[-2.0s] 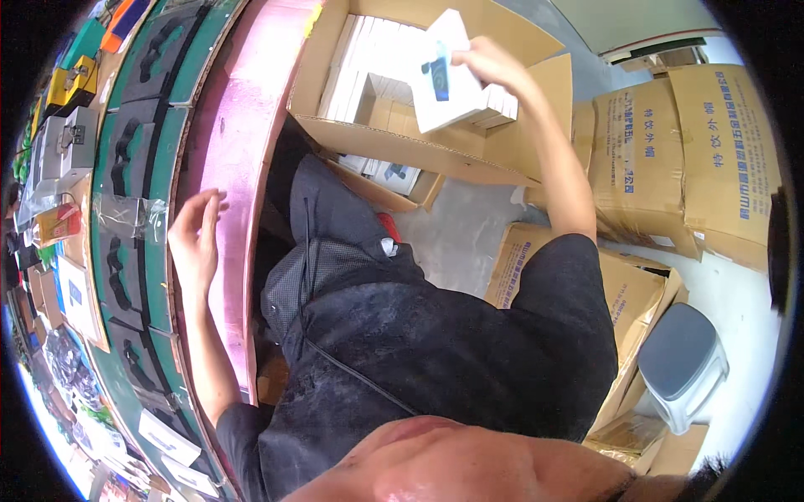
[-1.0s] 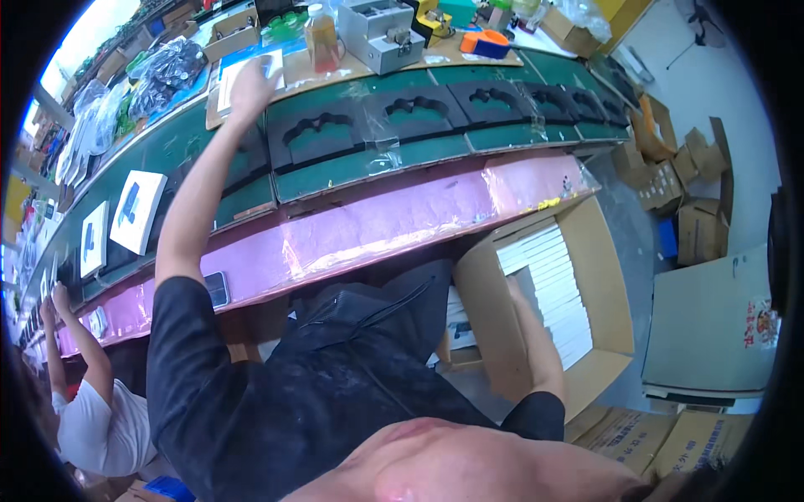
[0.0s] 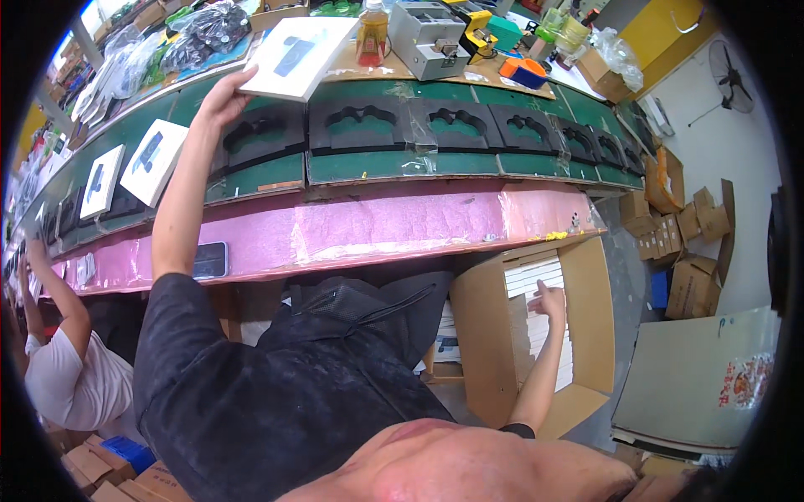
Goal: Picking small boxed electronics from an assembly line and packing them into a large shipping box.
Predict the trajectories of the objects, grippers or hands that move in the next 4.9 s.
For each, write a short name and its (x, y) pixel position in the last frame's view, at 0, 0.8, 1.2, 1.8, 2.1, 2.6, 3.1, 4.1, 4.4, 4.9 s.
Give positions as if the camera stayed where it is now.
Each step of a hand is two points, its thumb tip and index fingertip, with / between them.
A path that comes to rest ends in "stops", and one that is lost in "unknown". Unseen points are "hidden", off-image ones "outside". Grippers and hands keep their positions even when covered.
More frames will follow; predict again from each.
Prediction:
white product box: (298, 56) (512, 200) (578, 312) (537, 358) (526, 343) (504, 309) (500, 298) hidden hidden hidden
left hand: (253, 66)/(262, 67) (452, 192)/(455, 176) (409, 244)/(410, 241) (411, 274)/(427, 247) (411, 266)/(430, 247) stops
right hand: (538, 279)/(534, 294) (544, 223)/(531, 210) (598, 318)/(589, 323) (547, 345)/(551, 354) (536, 330)/(538, 340) (501, 307)/(496, 310) (493, 287)/(484, 297) (505, 293)/(521, 299) (491, 277)/(506, 266) (487, 271)/(504, 262)

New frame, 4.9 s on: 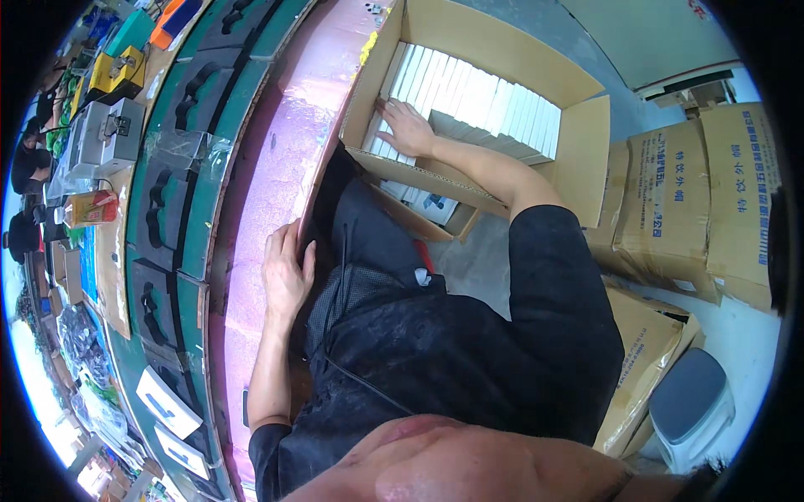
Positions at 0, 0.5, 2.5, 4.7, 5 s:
right hand: (380, 133)/(383, 108) (378, 134)/(383, 108) (378, 138)/(385, 106) (387, 128)/(385, 98) (389, 110)/(387, 86)

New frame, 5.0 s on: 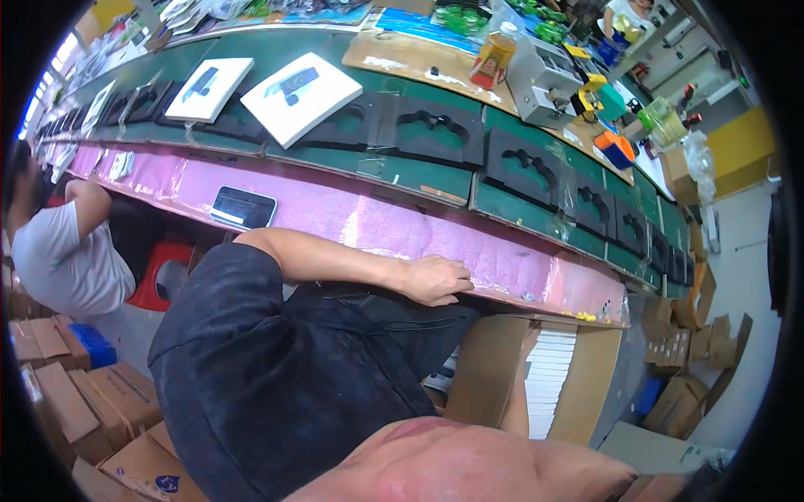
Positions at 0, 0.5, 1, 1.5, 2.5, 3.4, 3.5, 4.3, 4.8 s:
white product box: (300, 98) (303, 95) (309, 94) (437, 128) (545, 425) (508, 392) (509, 389) (506, 358) (509, 362)
left hand: (453, 299)/(468, 286) (312, 65)/(302, 53) (302, 64)/(283, 75) (394, 69)/(400, 80) (453, 307)/(472, 287) (451, 294)/(474, 285) stops
right hand: (518, 322)/(536, 317) (567, 309)/(580, 300) (529, 324)/(539, 320) (564, 286)/(567, 273) (551, 429)/(550, 432) (506, 388)/(506, 394) (507, 385)/(507, 391) (502, 350)/(488, 351) (512, 353)/(494, 357)

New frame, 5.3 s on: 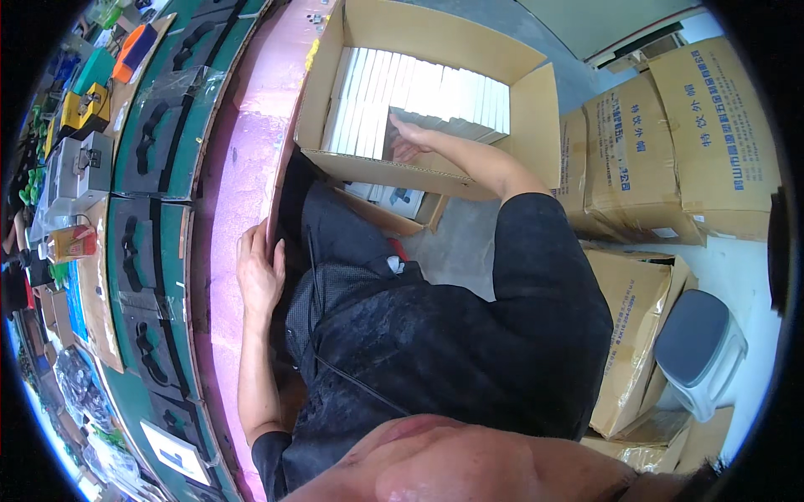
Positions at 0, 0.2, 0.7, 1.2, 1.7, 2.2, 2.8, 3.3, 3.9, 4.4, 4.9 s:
white product box: (175, 453) (175, 453) (175, 453) (175, 453) (175, 453) (175, 453) (174, 434) (155, 439) (228, 169) (441, 135) (404, 132)
left hand: (277, 242)/(266, 221) (274, 246)/(263, 225) (275, 244)/(265, 221) (275, 243)/(264, 221) (278, 243)/(267, 220) (288, 239)/(273, 219) (167, 440)/(188, 455) (149, 459)/(149, 453) (183, 207)/(188, 184) (287, 257)/(261, 225) (291, 241)/(271, 211)
right hand: (389, 116)/(394, 134) (409, 146)/(417, 147) (423, 133)/(429, 132) (402, 136)/(409, 133) (395, 139)/(400, 129) (418, 127)/(419, 128) (391, 97)/(398, 111) (349, 58)/(347, 63) (265, 86)/(244, 86) (438, 115)/(451, 117) (388, 129)/(388, 142)

